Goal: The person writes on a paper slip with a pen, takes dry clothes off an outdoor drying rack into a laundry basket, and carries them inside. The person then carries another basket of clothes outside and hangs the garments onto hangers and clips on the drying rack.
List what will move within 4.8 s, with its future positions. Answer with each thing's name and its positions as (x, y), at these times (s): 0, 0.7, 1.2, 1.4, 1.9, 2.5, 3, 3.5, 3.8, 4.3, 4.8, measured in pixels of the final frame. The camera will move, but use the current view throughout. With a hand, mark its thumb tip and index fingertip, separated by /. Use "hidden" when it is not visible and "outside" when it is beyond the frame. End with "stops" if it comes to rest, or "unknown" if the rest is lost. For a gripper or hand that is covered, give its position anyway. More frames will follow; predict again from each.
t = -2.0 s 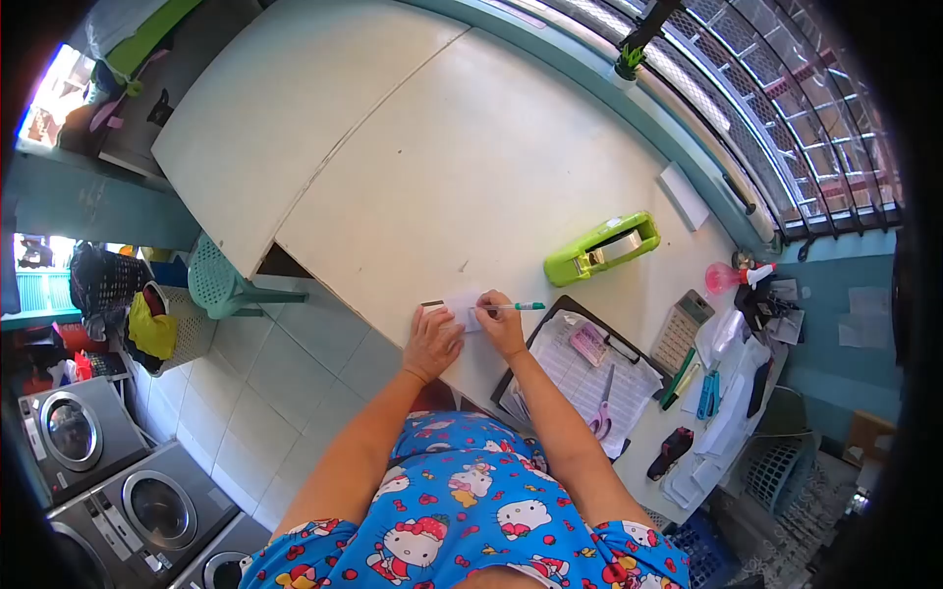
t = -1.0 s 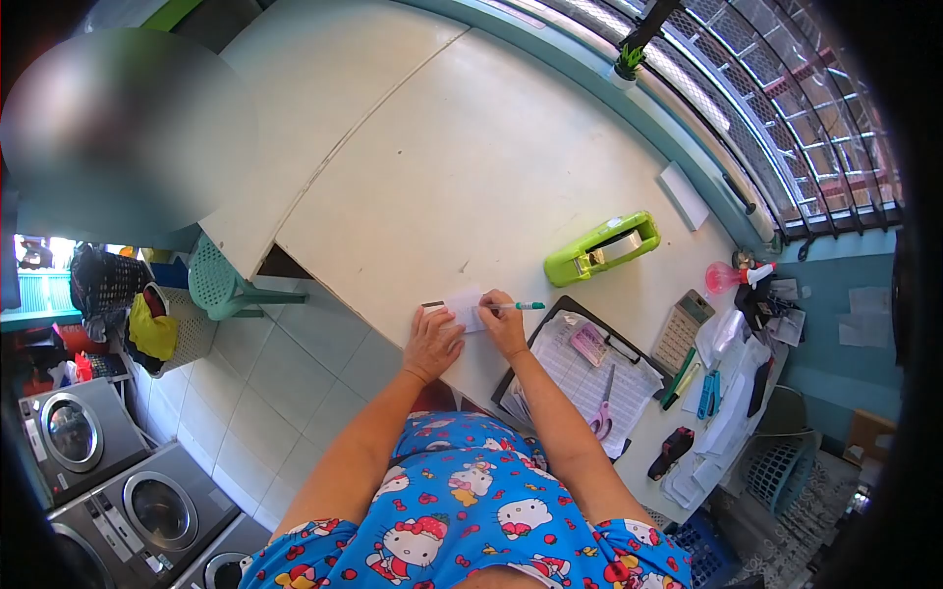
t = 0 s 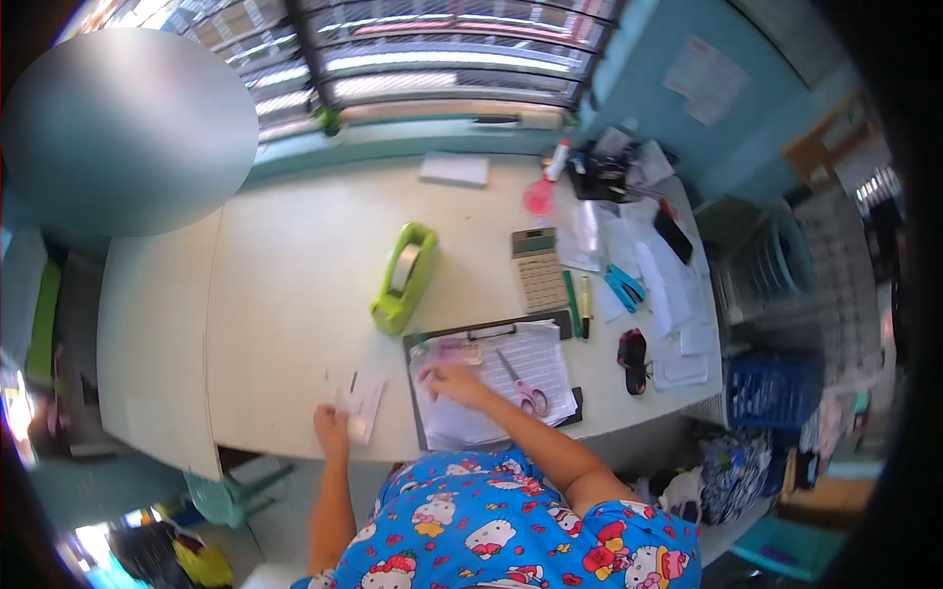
green and white pen: (439, 368) (433, 369) (599, 229) (610, 224) (573, 250) (573, 250) (573, 250) (573, 250) hidden hidden hidden
white paper slip: (348, 403) (365, 407) (383, 390) (383, 402) (362, 422) (288, 464) (315, 441) (320, 451) (329, 463) (300, 512) outside
small white notepad: (367, 408) (411, 374) (578, 232) (578, 230) (576, 231) (576, 231) (576, 231) (576, 231) hidden hidden hidden
lime green tape dispenser: (404, 277) (404, 277) (404, 277) (404, 277) (404, 277) (434, 221) (439, 212) stops
left hand: (343, 414)/(333, 412) (367, 420)/(358, 411) (380, 399)/(365, 388) (381, 405)/(370, 396) (358, 425)/(351, 416) (281, 469)/(275, 461) (311, 443)/(305, 436) (319, 457)/(310, 450) (324, 468)/(315, 463) (300, 522)/(287, 516) outside
right hand: (427, 385)/(423, 381) (442, 402)/(436, 396) (595, 254)/(599, 256) (604, 248)/(612, 246) (423, 298)/(441, 273) (449, 262)/(453, 241) (452, 216)/(453, 221) (463, 251)/(463, 240) (456, 255)/(457, 255) (393, 271)/(397, 274) outside

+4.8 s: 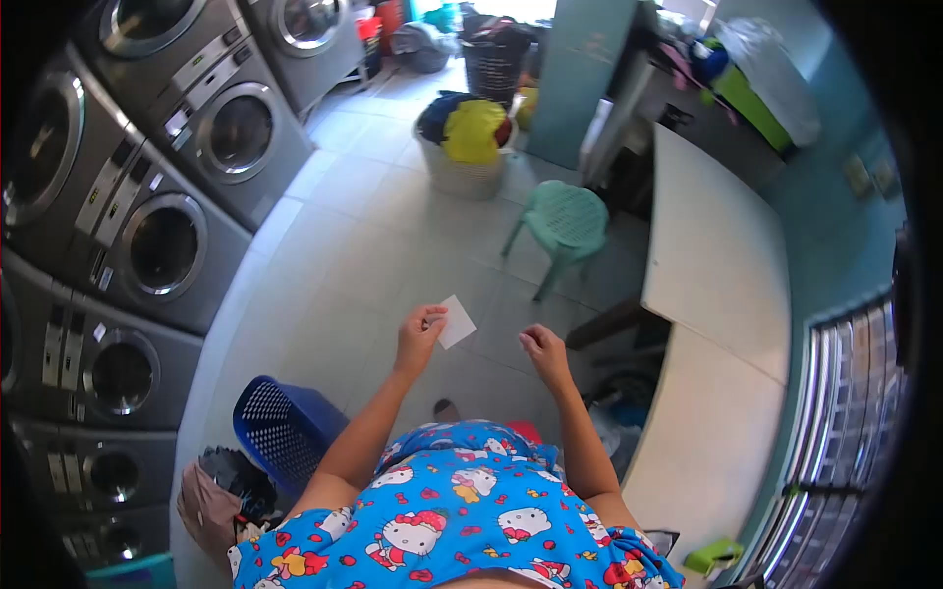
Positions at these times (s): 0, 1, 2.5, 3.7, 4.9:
white paper slip: (454, 321) (387, 154) (384, 62) (457, 42) hidden
left hand: (443, 322)/(443, 314) (386, 149)/(379, 153) (360, 59)/(356, 59) (393, 56)/(394, 59) (413, 31)/(414, 34)
right hand: (524, 336)/(527, 335) (403, 144)/(403, 154) (395, 57)/(399, 60) (464, 41)/(467, 39) (462, 42)/(467, 50)

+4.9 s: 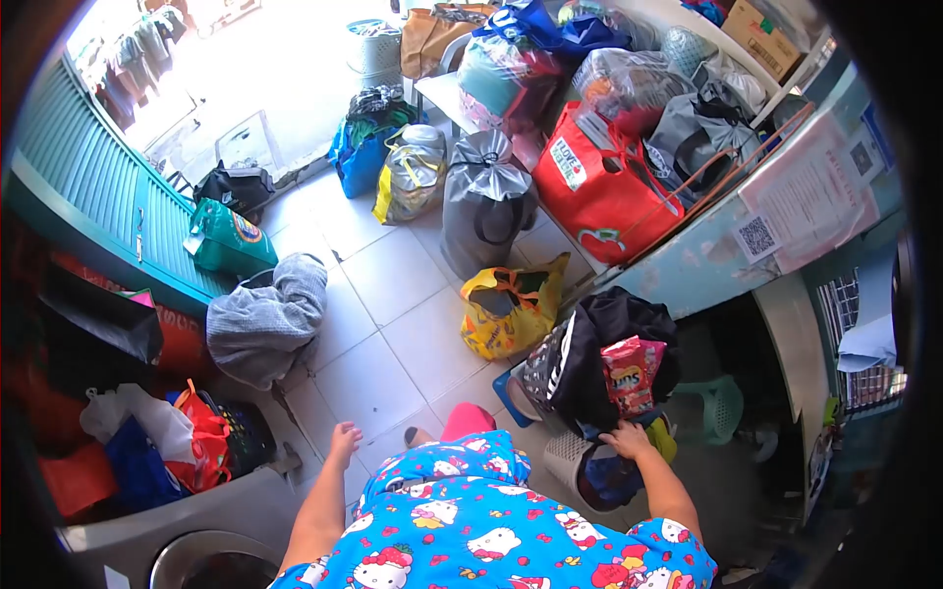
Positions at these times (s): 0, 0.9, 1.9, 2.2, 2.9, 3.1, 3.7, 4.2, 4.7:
black laundry basket with dark clothes and detergent sachets: (597, 365) (597, 365) (597, 365) (610, 372) (607, 376) (604, 377) (567, 330) (400, 319) (311, 400)
left hand: (357, 431)/(352, 424) (323, 279)/(321, 280) (482, 240)/(485, 242) (579, 309)/(569, 313) (563, 315)/(561, 305) (560, 319)/(557, 313) (500, 294)/(500, 298) (345, 359)/(347, 356) (309, 459)/(315, 461)
right hand: (602, 439)/(609, 435) (436, 22)/(373, 20) (650, 350)/(650, 349) (665, 421)/(660, 430) (662, 415)/(659, 420) (659, 422)/(658, 426) (641, 370)/(637, 375) (460, 274)/(463, 281) (308, 337)/(316, 341)

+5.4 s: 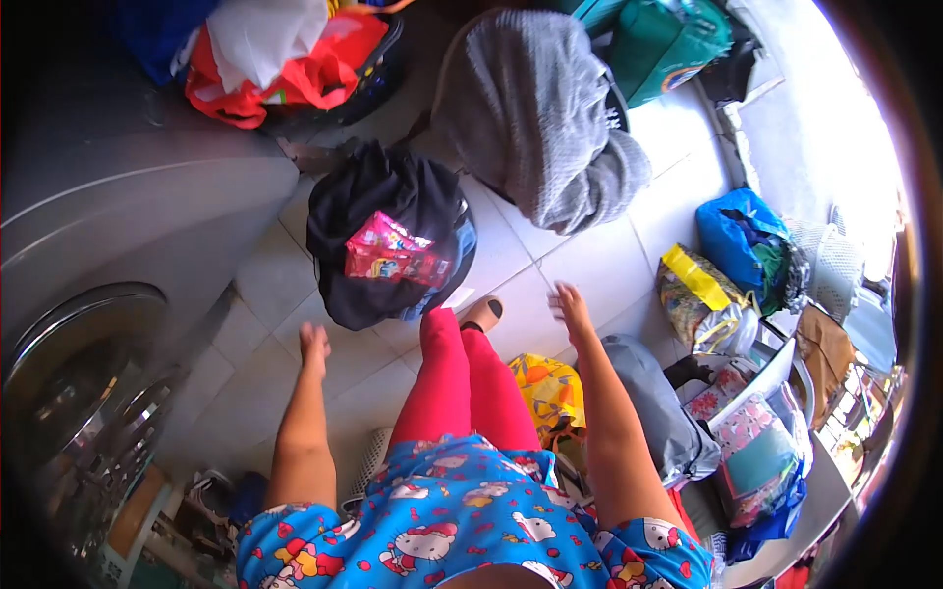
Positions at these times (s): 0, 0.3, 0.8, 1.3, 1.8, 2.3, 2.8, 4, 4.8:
left hand: (321, 326)/(310, 321) (385, 376)/(382, 366) (635, 234)/(629, 220) (702, 143)/(689, 135) (829, 139)/(823, 133) (816, 120)/(809, 120) (855, 121)/(853, 119) (865, 156)/(862, 154) (875, 207)/(872, 205)
right hand: (559, 287)/(555, 285) (628, 402)/(622, 398) (700, 391)/(695, 386) (757, 334)/(752, 329) (780, 290)/(775, 289) (858, 252)/(856, 248) (848, 233)/(845, 231) unknown

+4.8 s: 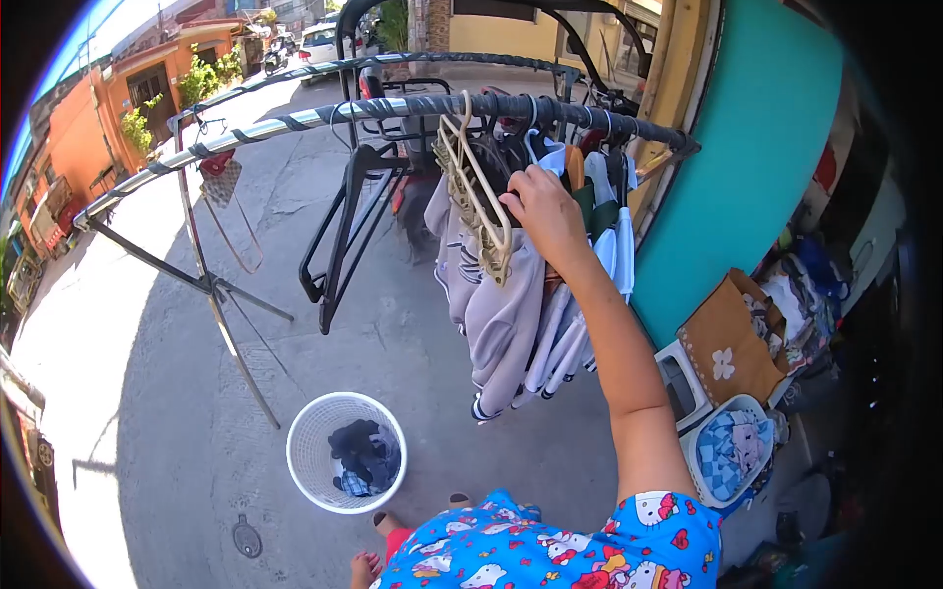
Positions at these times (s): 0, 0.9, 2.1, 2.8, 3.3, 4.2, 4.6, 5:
light gray garment with dark trim: (494, 309) (382, 456) (375, 441) (375, 441) (375, 441) (375, 441) hidden hidden
brown tie-dye garment: (507, 398) (507, 398) (492, 331) (479, 357) (475, 343) (282, 366) (323, 414) (351, 434)
dark gray garment: hidden (541, 261) (541, 261) (541, 261) (541, 261) (464, 295) (479, 299) (488, 337)
left hand: (365, 553)/(365, 549) (370, 421)/(372, 410) (432, 425)/(433, 388) (495, 209)/(502, 205) (452, 254)/(465, 256) (299, 390)/(289, 382) (327, 422)/(310, 394) (422, 424)/(416, 383)
right hand: (508, 197)/(518, 187) (354, 405)/(361, 395) (492, 341)/(501, 341) (538, 335)/(527, 338) (505, 332)/(513, 338) (564, 235)/(572, 237) (547, 312)/(556, 314) (514, 367)/(519, 371)

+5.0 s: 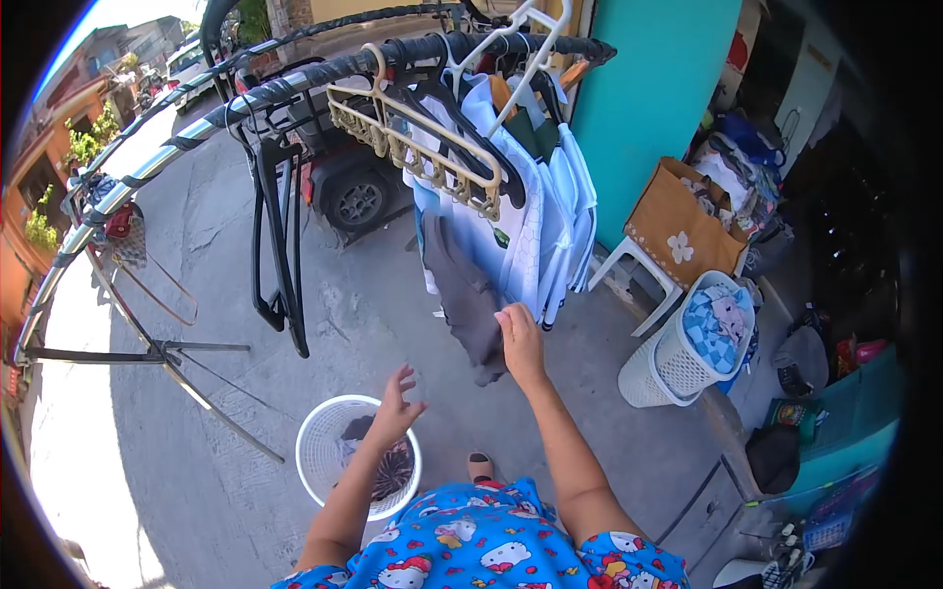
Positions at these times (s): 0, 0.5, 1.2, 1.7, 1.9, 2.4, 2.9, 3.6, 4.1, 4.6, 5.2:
dark gray garment: (466, 294) (431, 432) (375, 463) (426, 460) stops
white and teal shirt: (494, 228) (494, 228) (496, 254) (519, 241) (517, 245) (491, 253) (484, 253) (501, 238) (489, 276) (369, 385) (322, 427)
beige clip hanger: (415, 144) (415, 144) (415, 144) (415, 144) (416, 144) (398, 156) stops
left hand: (428, 406)/(403, 367) (384, 422)/(388, 412) (371, 447)/(366, 438) (481, 199)/(478, 187) (484, 191)/(484, 188) (484, 233)/(483, 217) (455, 254)/(447, 242) (451, 150)/(454, 143) (429, 238)/(442, 239) (330, 363)/(318, 348) (305, 430)/(280, 414)
right hand: (500, 315)/(506, 318) (542, 229)/(567, 220) (549, 248)/(548, 245) (532, 203)/(534, 185) (514, 201)/(513, 186) (487, 225)/(478, 218) (486, 259)/(494, 242) (522, 214)/(517, 209) (494, 235)/(490, 232) (552, 202)/(574, 183) (575, 193)/(581, 191)

